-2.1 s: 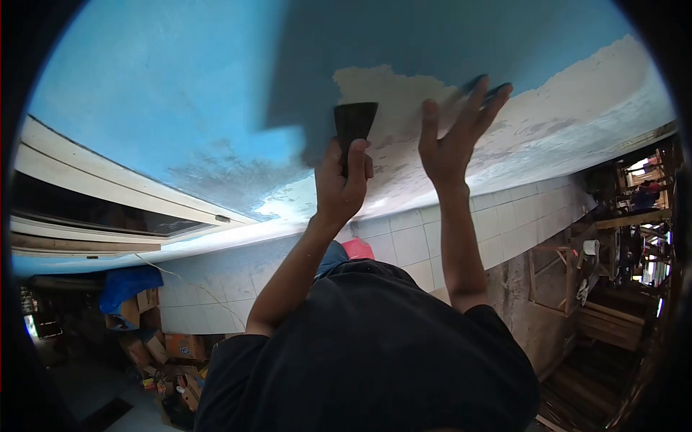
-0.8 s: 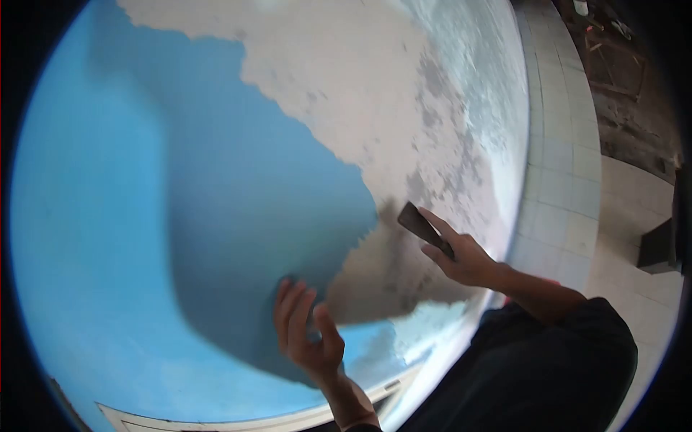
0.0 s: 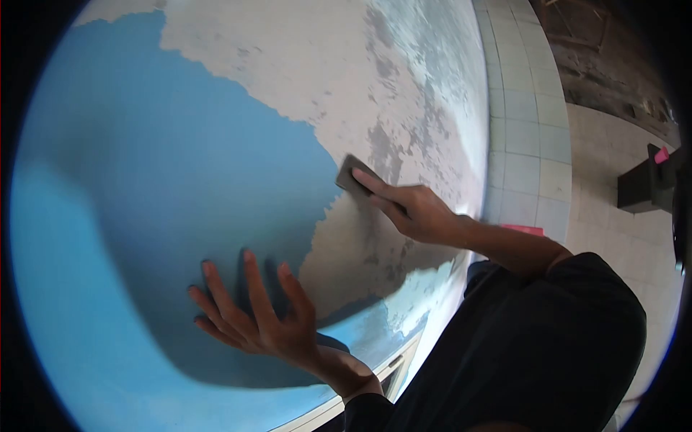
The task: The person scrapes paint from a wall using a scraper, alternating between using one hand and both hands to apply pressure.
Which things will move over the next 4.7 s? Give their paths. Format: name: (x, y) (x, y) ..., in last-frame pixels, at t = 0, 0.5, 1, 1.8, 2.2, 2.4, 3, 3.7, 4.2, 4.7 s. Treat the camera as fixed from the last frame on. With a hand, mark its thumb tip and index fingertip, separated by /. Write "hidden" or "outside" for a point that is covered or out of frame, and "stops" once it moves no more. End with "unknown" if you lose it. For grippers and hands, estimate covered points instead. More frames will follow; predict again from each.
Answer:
metal paint scraper: (369, 185) (364, 198) (369, 196) (368, 196) (362, 185) (369, 195) (370, 188) (368, 186) (367, 184) (367, 194)
left hand: (273, 265)/(248, 255) (290, 273)/(267, 265) (293, 272)/(270, 264) unknown
right hand: (377, 202)/(360, 167) (379, 221)/(360, 189) (380, 217)/(360, 185) (382, 219)/(360, 187) (378, 213)/(358, 180) (380, 215)/(361, 183) (382, 208)/(364, 177) (383, 211)/(364, 181) (379, 206)/(359, 175) (378, 214)/(358, 184)

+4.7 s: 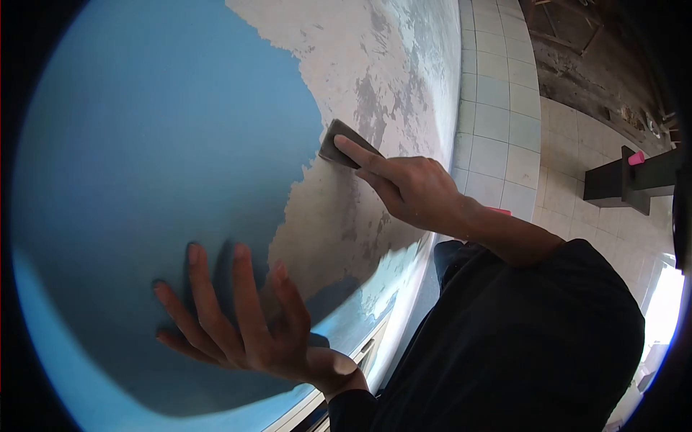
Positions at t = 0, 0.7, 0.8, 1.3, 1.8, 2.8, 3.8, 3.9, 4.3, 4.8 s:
metal paint scraper: (356, 152) (351, 157) (354, 172) (349, 167) (347, 145) (358, 154) (360, 138) (358, 129) (393, 155) (369, 161)
right hand: (367, 178)/(345, 139) (367, 188)/(345, 148) (365, 193)/(340, 153) (364, 195)/(340, 156) (362, 177)/(340, 135) (368, 173)/(345, 134) (371, 161)/(350, 124) (369, 154)/(349, 114) (387, 150)/(388, 172) (350, 136)/(365, 170)

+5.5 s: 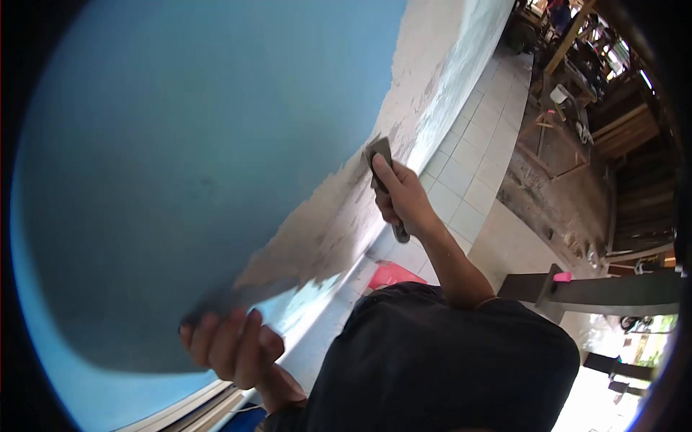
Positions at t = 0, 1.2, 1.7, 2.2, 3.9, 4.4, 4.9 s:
metal paint scraper: (385, 181) (383, 178) (383, 174) (388, 163) (392, 168) (395, 155) (388, 170)
left hand: (257, 332)/(252, 316) (219, 352)/(221, 355) (216, 351)/(221, 355) stops
right hand: (378, 155)/(379, 184) (376, 148)/(376, 184) (379, 151)/(371, 188) (384, 140)/(378, 177) (386, 141)/(382, 179) (390, 139)/(384, 176) (383, 142)/(380, 179)

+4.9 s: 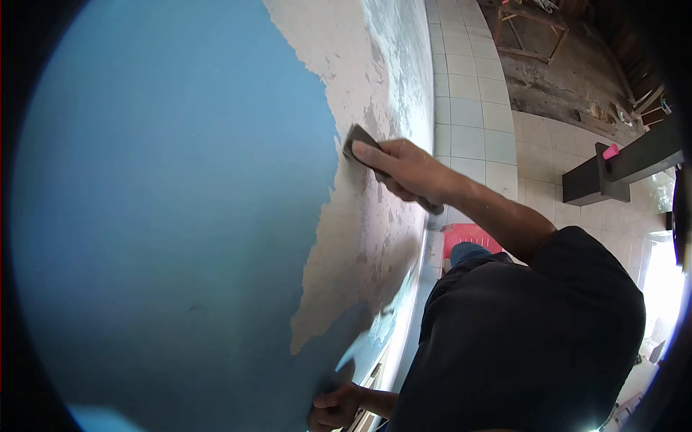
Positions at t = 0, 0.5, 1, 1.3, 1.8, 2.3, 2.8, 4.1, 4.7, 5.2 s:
metal paint scraper: (379, 162) (376, 151) (373, 135) (371, 129) (378, 143) (371, 122) (363, 104) (370, 115) (374, 114) (362, 95)
right hand: (355, 140)/(378, 174) (353, 137)/(378, 171) (351, 125)/(379, 159) (350, 120)/(378, 156) (349, 121)/(376, 156) (343, 104)/(373, 142) (339, 93)/(369, 131) (344, 94)/(372, 136) (344, 95)/(376, 129) (339, 81)/(371, 118)

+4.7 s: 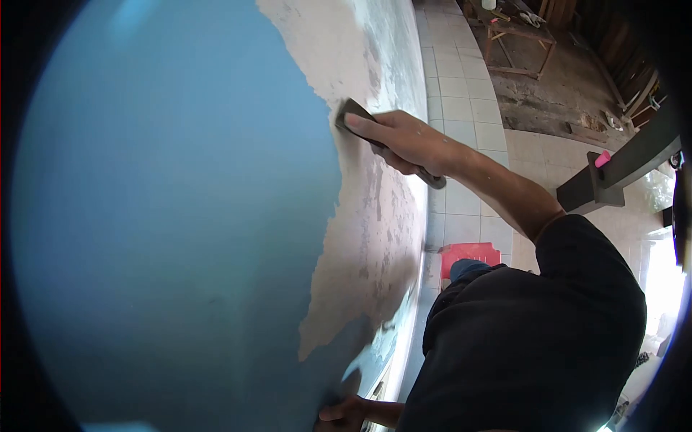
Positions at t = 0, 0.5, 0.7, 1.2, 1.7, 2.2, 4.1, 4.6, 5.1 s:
metal paint scraper: (374, 135) (364, 118) (368, 125) (373, 130) (367, 111) (366, 110) (362, 246) (358, 243) (354, 240)
left hand: (315, 413)/(330, 414) (315, 415)/(332, 415) (313, 415)/(328, 415) (317, 416)/(333, 417) (314, 416)/(327, 414) (314, 416)/(329, 416) (371, 240)/(367, 235) unknown
right hand: (348, 118)/(376, 149) (343, 105)/(371, 139) (343, 106)/(372, 139) (343, 109)/(371, 142) (345, 105)/(373, 136) (336, 94)/(365, 128) outside unknown

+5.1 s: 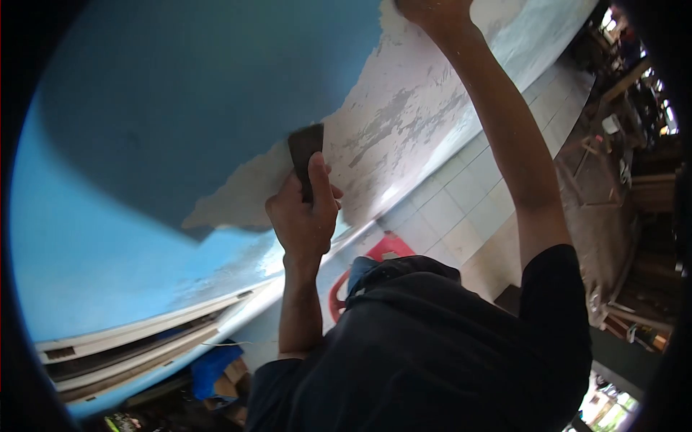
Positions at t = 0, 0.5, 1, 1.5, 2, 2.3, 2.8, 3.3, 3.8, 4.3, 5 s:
metal paint scraper: (308, 167) (306, 161) (305, 169) (310, 159) (319, 137) (313, 146) (309, 152) (304, 161) (315, 143) (320, 136) (323, 144)

